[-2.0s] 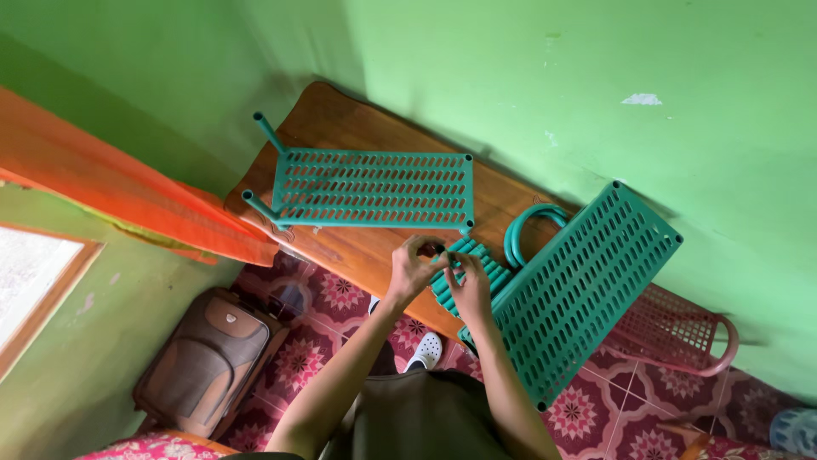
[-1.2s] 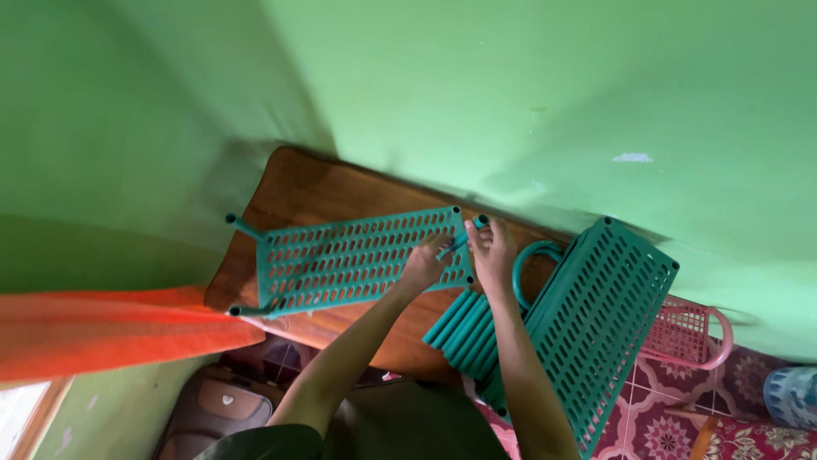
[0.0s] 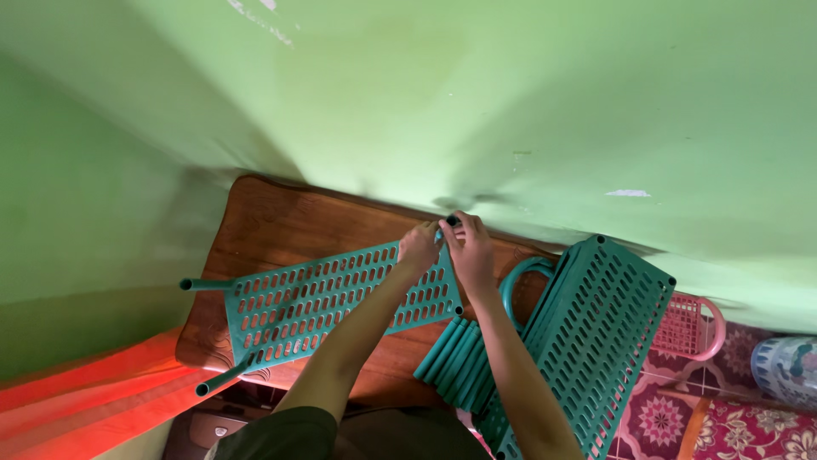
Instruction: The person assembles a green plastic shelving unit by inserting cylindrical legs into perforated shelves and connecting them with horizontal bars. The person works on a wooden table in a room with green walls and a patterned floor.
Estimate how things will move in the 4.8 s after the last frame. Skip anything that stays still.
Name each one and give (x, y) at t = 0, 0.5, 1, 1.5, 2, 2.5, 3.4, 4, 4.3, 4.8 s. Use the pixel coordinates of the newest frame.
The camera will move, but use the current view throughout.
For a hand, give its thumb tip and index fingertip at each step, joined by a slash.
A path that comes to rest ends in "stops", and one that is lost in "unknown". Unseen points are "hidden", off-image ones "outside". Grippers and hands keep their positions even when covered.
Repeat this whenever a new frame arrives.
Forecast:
green plastic leg tube: hidden hidden hidden hidden hidden (472, 356) (464, 332) (474, 313) (465, 314) (461, 317)
left hand: (443, 240)/(438, 226) (438, 238)/(431, 233) (438, 246)/(438, 239) (442, 244)/(436, 230) (464, 331)/(457, 326) (470, 368)/(462, 353) (481, 332)/(472, 313) (486, 318)/(484, 299) (485, 316)/(484, 298) (474, 321)/(477, 305)
right hand: (442, 225)/(453, 215) (437, 226)/(447, 225) (450, 224)/(442, 226) (456, 220)/(446, 229) (473, 291)/(478, 294) (517, 355)/(518, 358) (477, 324)/(482, 313) (467, 304)/(468, 290) (461, 301)/(464, 292) (459, 303)/(461, 295)

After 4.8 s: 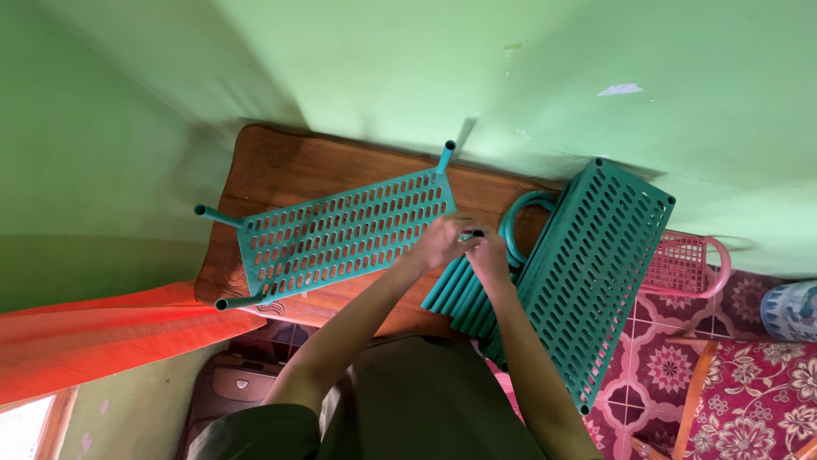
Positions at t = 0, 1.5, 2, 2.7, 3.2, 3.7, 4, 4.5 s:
green perforated shelf panel: (588, 275) (587, 294) (585, 297) (573, 314) (464, 315) (386, 256) (348, 205) (335, 186)
green plastic leg tube: (468, 236) (465, 220) stops
left hand: (481, 243)/(485, 227) (530, 315)/(516, 302) (526, 319)/(519, 308) (472, 371)/(450, 344) (328, 409)/(346, 389) (212, 340)/(241, 316) (188, 296)/(208, 279) (190, 279)/(209, 264)
right hand: (466, 236)/(467, 229) (605, 340)/(620, 340) (620, 346)/(611, 340) (591, 360)/(575, 337) (456, 380)/(457, 351) (365, 315)/(364, 290) (314, 265)/(320, 240) (296, 247)/(301, 232)

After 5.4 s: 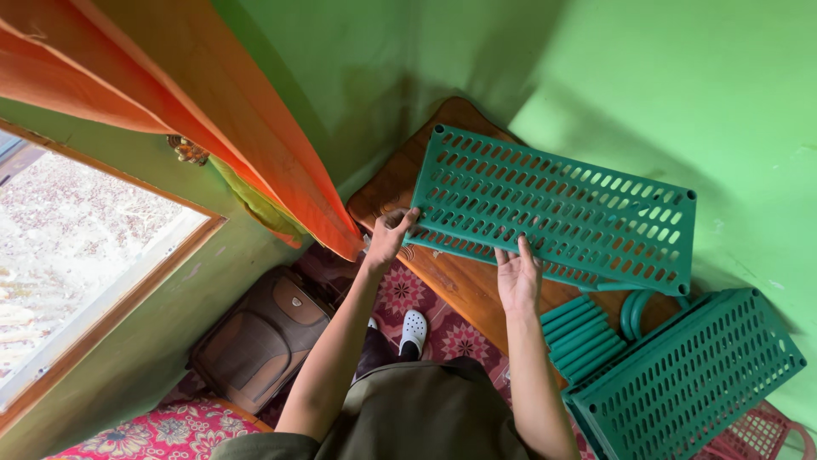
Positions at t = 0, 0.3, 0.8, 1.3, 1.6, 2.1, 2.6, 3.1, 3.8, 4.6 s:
left hand: (415, 211)/(420, 222) (415, 210)/(420, 220) (413, 208)/(418, 210) (421, 133)/(428, 127) (436, 126)/(441, 132) (437, 127)/(443, 130) (436, 123)/(442, 138) (436, 122)/(437, 130) (434, 126)/(437, 140) (429, 154)/(429, 160)
right hand: (522, 242)/(528, 227) (520, 239)/(525, 232) (437, 249)/(437, 264) (460, 114)/(468, 105) (446, 128)/(454, 123) (443, 130)/(453, 126) (446, 129)/(454, 127) (445, 131)/(452, 131) (446, 135)/(453, 134) (442, 126)/(454, 114)

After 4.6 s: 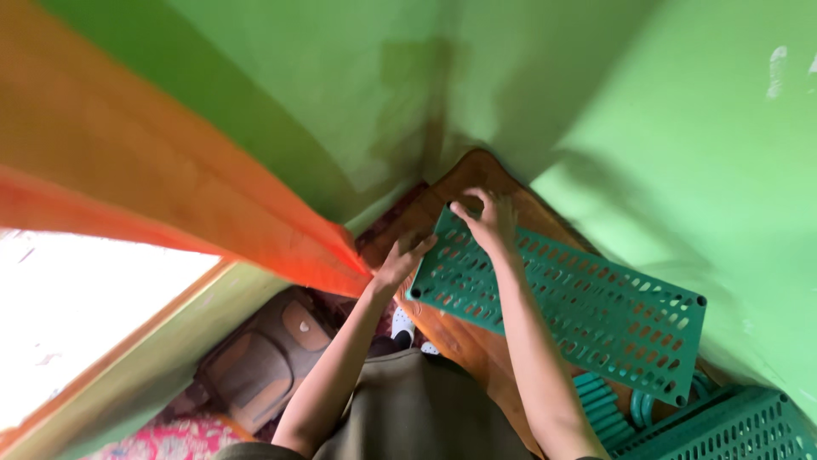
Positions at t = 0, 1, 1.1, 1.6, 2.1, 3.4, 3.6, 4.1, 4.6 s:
green perforated shelf with legs attached: (512, 314) (512, 314) (512, 314) (512, 314) (498, 319) (540, 361) (534, 363) stops
green perforated shelf panel: (557, 303) (558, 312) (557, 310) (554, 302) (528, 309) (544, 331) (541, 331) (536, 328) (530, 315)
green plastic leg tube: hidden hidden hidden hidden (583, 408) (596, 443) (585, 445) hidden hidden
left hand: (436, 235)/(436, 236) (406, 290)/(413, 280) (406, 286)/(407, 276) (410, 282)/(414, 271) (410, 281)/(380, 274) (527, 375)/(545, 380) (538, 393)/(549, 386) (597, 449)/(588, 415) (590, 441)/(589, 416)
right hand: (453, 204)/(466, 191) (417, 300)/(448, 243) (416, 299)/(448, 242) (442, 296)/(459, 273) (508, 361)/(511, 357) (632, 431)/(621, 410) (632, 423)/(613, 409) (641, 378)/(664, 353) (627, 359)/(637, 346)

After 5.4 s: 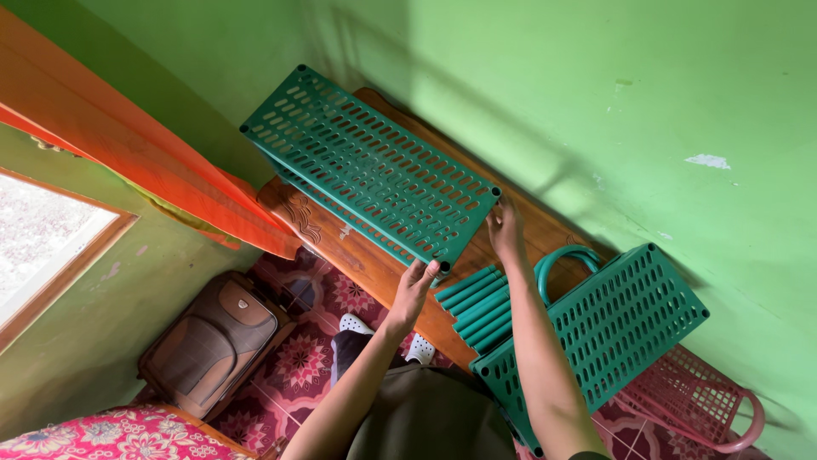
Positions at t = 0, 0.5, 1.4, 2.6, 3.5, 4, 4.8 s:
left hand: (434, 263)/(439, 248) (434, 261)/(439, 248) (429, 262)/(435, 251) (431, 268)/(438, 261) (478, 217)/(476, 184) (478, 234)/(478, 208) (464, 329)/(463, 306)
right hand: (487, 209)/(490, 191) (501, 190)/(489, 192) (493, 218)/(490, 215) (440, 261)/(435, 259) (493, 192)/(479, 193) (499, 186)/(480, 192) (521, 304)/(517, 302)

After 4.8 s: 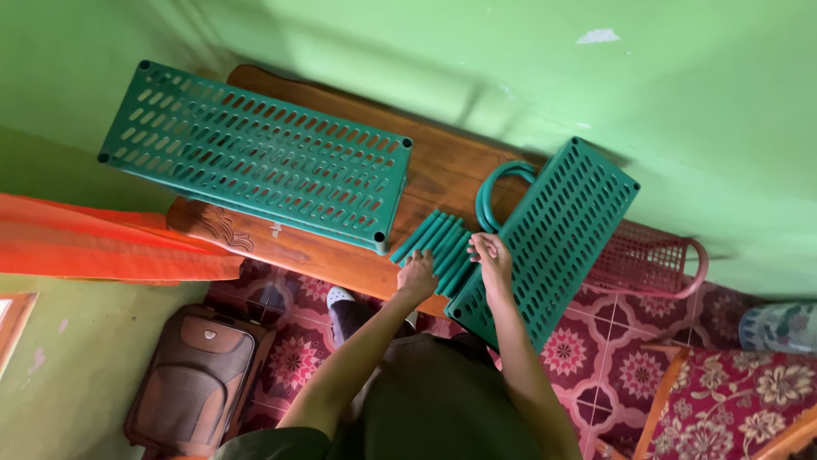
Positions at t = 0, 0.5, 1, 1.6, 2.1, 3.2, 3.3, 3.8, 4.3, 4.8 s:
green plastic leg tube: (430, 241) (428, 240) (430, 237) (399, 120) (414, 99) (422, 100) (422, 104) (418, 99) (430, 110) (430, 110)
left hand: (435, 279)/(427, 258) (436, 272)/(426, 256) (440, 244)/(433, 226) (403, 122)/(402, 78) (421, 96)/(429, 64) (428, 83)/(423, 108) (431, 86)/(424, 110) (411, 81)/(412, 77) (436, 219)/(435, 213) (438, 287)/(432, 270)
right hand: (477, 236)/(473, 236) (467, 250)/(467, 241) (433, 244)/(436, 235) (408, 144)/(412, 136) (416, 129)/(416, 118) (414, 140)/(418, 134) (415, 136)/(417, 131) (414, 140)/(418, 122) (442, 165)/(452, 163) (471, 255)/(478, 255)

